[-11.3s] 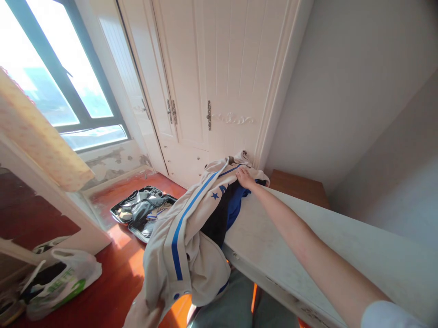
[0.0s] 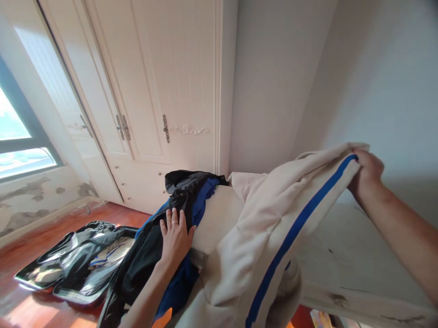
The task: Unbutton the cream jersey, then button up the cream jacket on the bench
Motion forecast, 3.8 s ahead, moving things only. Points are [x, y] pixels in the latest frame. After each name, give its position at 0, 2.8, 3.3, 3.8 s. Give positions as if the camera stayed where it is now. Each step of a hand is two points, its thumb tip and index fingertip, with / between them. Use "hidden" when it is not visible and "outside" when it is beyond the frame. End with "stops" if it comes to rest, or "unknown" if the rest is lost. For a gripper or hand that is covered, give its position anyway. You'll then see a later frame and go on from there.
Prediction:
cream jacket with blue stripes: [264, 237] [283, 265] [281, 266] [288, 265]
right hand: [349, 151]/[354, 155] [324, 250]/[317, 247] stops

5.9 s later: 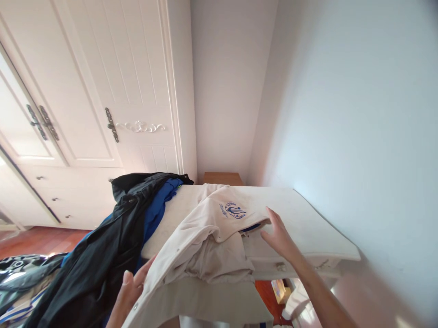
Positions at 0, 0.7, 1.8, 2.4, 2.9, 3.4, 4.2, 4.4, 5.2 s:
cream jacket with blue stripes: [205, 246] [218, 257] [240, 237] [224, 230] [215, 249] [220, 254] [214, 274] [212, 274] [220, 278]
right hand: [260, 229]/[262, 208] [236, 221]/[229, 209] [352, 104]/[342, 92] [257, 131]/[260, 133] [252, 217]/[248, 198] [271, 231]/[276, 237] [285, 267]/[273, 237] [297, 272]/[276, 243] [352, 273]/[354, 267]

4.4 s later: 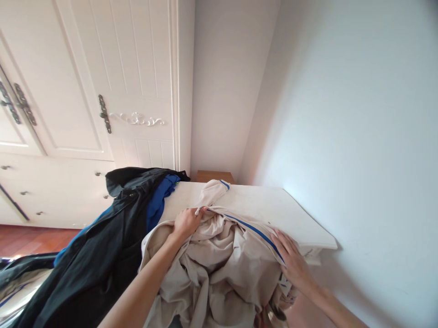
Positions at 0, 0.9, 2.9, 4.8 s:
cream jacket with blue stripes: [216, 264] [226, 266] [222, 209] [225, 232]
left hand: [205, 208]/[200, 218] [196, 205]/[197, 218] [176, 195]/[172, 189] [199, 266]/[192, 241]
right hand: [289, 260]/[273, 234] [337, 255]/[337, 251] [279, 189]/[276, 187] [255, 248]/[246, 236]

